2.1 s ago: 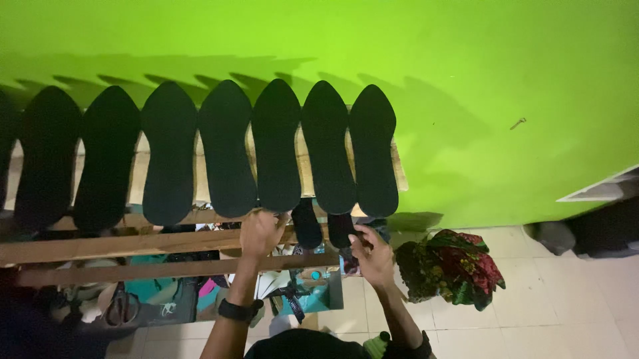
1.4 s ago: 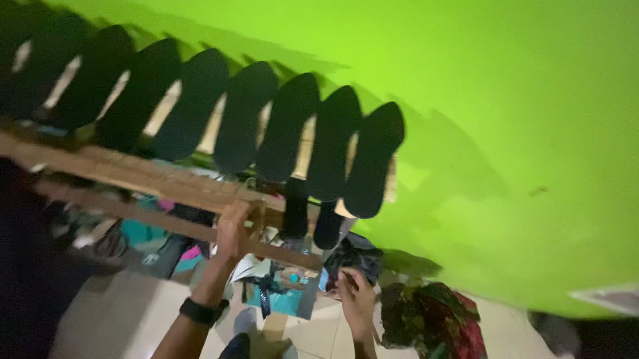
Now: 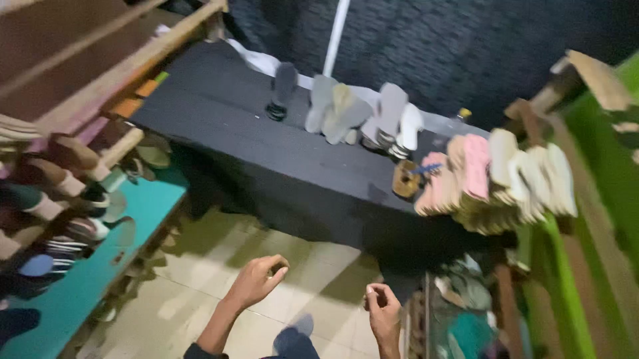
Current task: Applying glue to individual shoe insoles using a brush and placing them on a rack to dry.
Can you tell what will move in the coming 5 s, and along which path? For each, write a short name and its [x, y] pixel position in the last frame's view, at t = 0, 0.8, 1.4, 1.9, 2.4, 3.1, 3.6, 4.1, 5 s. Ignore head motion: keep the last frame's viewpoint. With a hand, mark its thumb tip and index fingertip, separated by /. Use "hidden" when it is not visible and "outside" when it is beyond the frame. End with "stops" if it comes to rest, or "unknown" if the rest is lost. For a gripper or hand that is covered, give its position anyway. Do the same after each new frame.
black shoe insole: [285, 85] [285, 85] [285, 85] [269, 84] [272, 92] [298, 116] [337, 173] [364, 186] [360, 188]
blue-handled glue brush: [424, 170] [424, 170] [424, 170] [424, 170] [424, 170] [424, 170] [424, 170] [424, 170] [437, 179]
left hand: [286, 269]/[284, 267] [294, 147]/[292, 147] [257, 97]/[255, 91] [252, 101]/[252, 93] [249, 94]/[248, 88] [273, 91]/[280, 88] [329, 153]/[337, 139] [351, 174]/[350, 158] [350, 177]/[348, 161]
right hand: [369, 287]/[367, 289] [338, 144]/[337, 146] [273, 86]/[279, 87] [250, 79]/[269, 67] [258, 78]/[276, 64] [313, 94]/[313, 97] [368, 170]/[370, 169] [431, 176]/[431, 185] [442, 163]/[443, 170]

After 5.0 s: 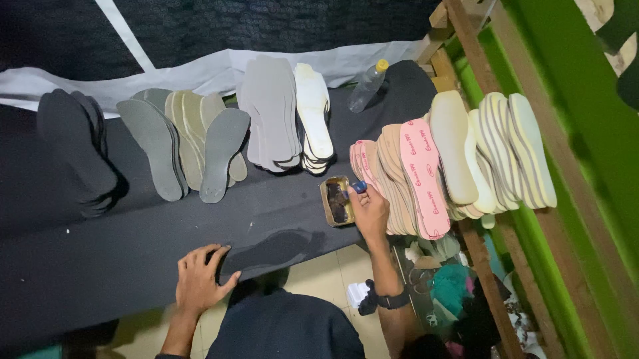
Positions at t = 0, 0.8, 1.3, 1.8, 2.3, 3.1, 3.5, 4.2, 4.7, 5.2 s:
black shoe insole: [268, 253] [268, 251] [264, 252] [252, 258] [227, 269] [230, 274] [240, 272] [259, 266] stops
blue-handled glue brush: [355, 188] [358, 186] [369, 204] [297, 237] [281, 243] [307, 229] [302, 223] [308, 223] [322, 218] [307, 222]
left hand: [239, 274]/[227, 249] [238, 273]/[226, 248] [234, 274]/[224, 249] [229, 279]/[218, 255] [208, 283]/[200, 259] [209, 292]/[198, 266] [217, 292]/[206, 267] [231, 289]/[217, 264] stops
right hand: [350, 189]/[356, 194] [354, 189]/[357, 184] [362, 201]/[369, 196] [283, 240]/[287, 236] [256, 250]/[263, 246] [286, 239]/[298, 242] [284, 234]/[297, 234] [299, 233]/[311, 236] [313, 229]/[323, 228] [298, 231]/[309, 229]

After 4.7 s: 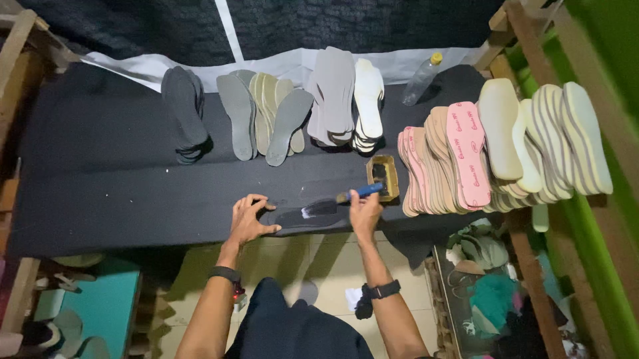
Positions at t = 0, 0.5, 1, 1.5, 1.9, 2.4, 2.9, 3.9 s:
black shoe insole: [306, 216] [303, 217] [296, 215] [291, 214] stops
blue-handled glue brush: [360, 192] [345, 193] [336, 201] [333, 207] [340, 203] [345, 202] [351, 205] [347, 207]
left hand: [279, 232]/[272, 209] [279, 230]/[271, 208] [271, 228]/[265, 207] [266, 227]/[259, 207] stops
right hand: [353, 192]/[362, 194] [340, 191]/[350, 192] [330, 201]/[339, 198] [326, 205]/[335, 206] [332, 201]/[342, 203] [338, 201]/[348, 204] [344, 204]/[353, 208] [341, 206]/[351, 208]

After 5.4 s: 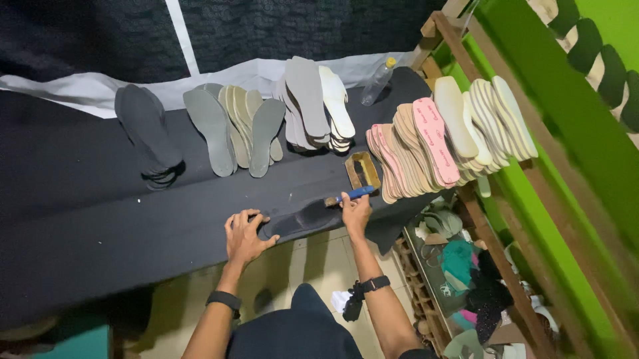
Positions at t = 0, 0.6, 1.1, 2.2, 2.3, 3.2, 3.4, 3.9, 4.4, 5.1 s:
black shoe insole: [300, 219] [299, 218] [297, 217] [305, 212] [308, 211] [314, 206] [313, 206] [299, 208] [302, 213] [308, 218]
blue-handled glue brush: [350, 195] [359, 198] [357, 197] [372, 191] [391, 181] [402, 150] [390, 159] [305, 194] [302, 203] [318, 208]
left hand: [277, 239]/[266, 221] [276, 240]/[265, 221] [274, 237]/[263, 219] [280, 234]/[269, 214] [282, 230]/[270, 211] [286, 229]/[271, 211] [287, 229]/[272, 212] [276, 226]/[262, 206] [274, 230]/[255, 204] [275, 235]/[255, 210]
right hand: [344, 194]/[354, 195] [353, 196]/[362, 196] [351, 196]/[360, 194] [367, 191]/[376, 199] [382, 180]/[390, 183] [395, 147]/[401, 145] [385, 157]/[391, 154] [301, 193]/[307, 191] [297, 201]/[305, 204] [314, 205]/[322, 209]

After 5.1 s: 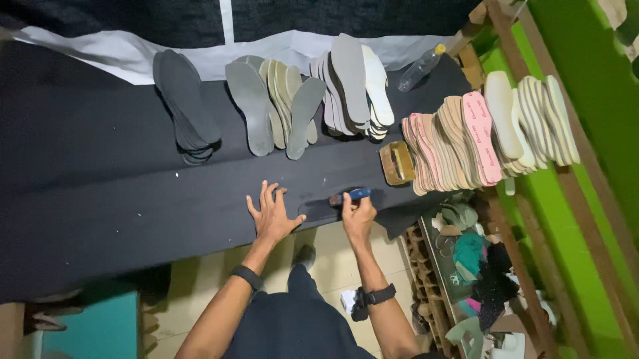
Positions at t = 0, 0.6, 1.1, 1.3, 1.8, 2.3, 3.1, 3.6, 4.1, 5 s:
blue-handled glue brush: [349, 196] [351, 198] [355, 198] [333, 201] [355, 200] [359, 201] [337, 206] [340, 207] [376, 204] [400, 189]
right hand: [346, 193]/[352, 197] [346, 195]/[352, 197] [351, 196]/[358, 202] [329, 199]/[335, 202] [351, 198]/[358, 203] [354, 199]/[360, 204] [332, 206]/[339, 208] [335, 206]/[341, 206] [373, 202]/[379, 207] [396, 186]/[402, 186]

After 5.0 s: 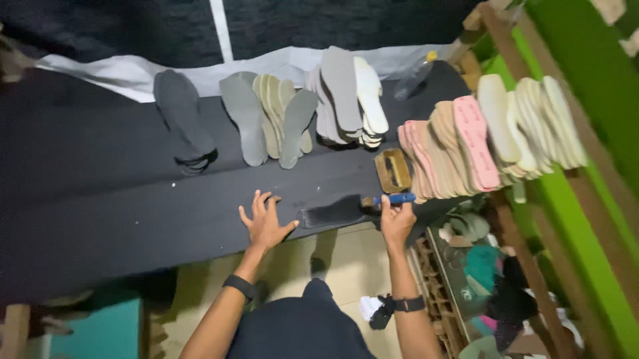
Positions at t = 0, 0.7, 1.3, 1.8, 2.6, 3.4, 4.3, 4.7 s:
black shoe insole: [337, 211] [338, 195] [350, 197] stops
blue-handled glue brush: [389, 199] [322, 178] [325, 174] [327, 174] [326, 184] [336, 174] [334, 171] [332, 168]
left hand: [297, 224]/[278, 201] [320, 231]/[316, 208] [339, 226]/[334, 209] stops
right hand: [386, 197]/[392, 197] [322, 181]/[322, 175] [324, 176]/[328, 171] [326, 176]/[329, 171] [325, 185]/[328, 181] [334, 175]/[335, 171] [331, 171]/[335, 169] [329, 170]/[334, 167]

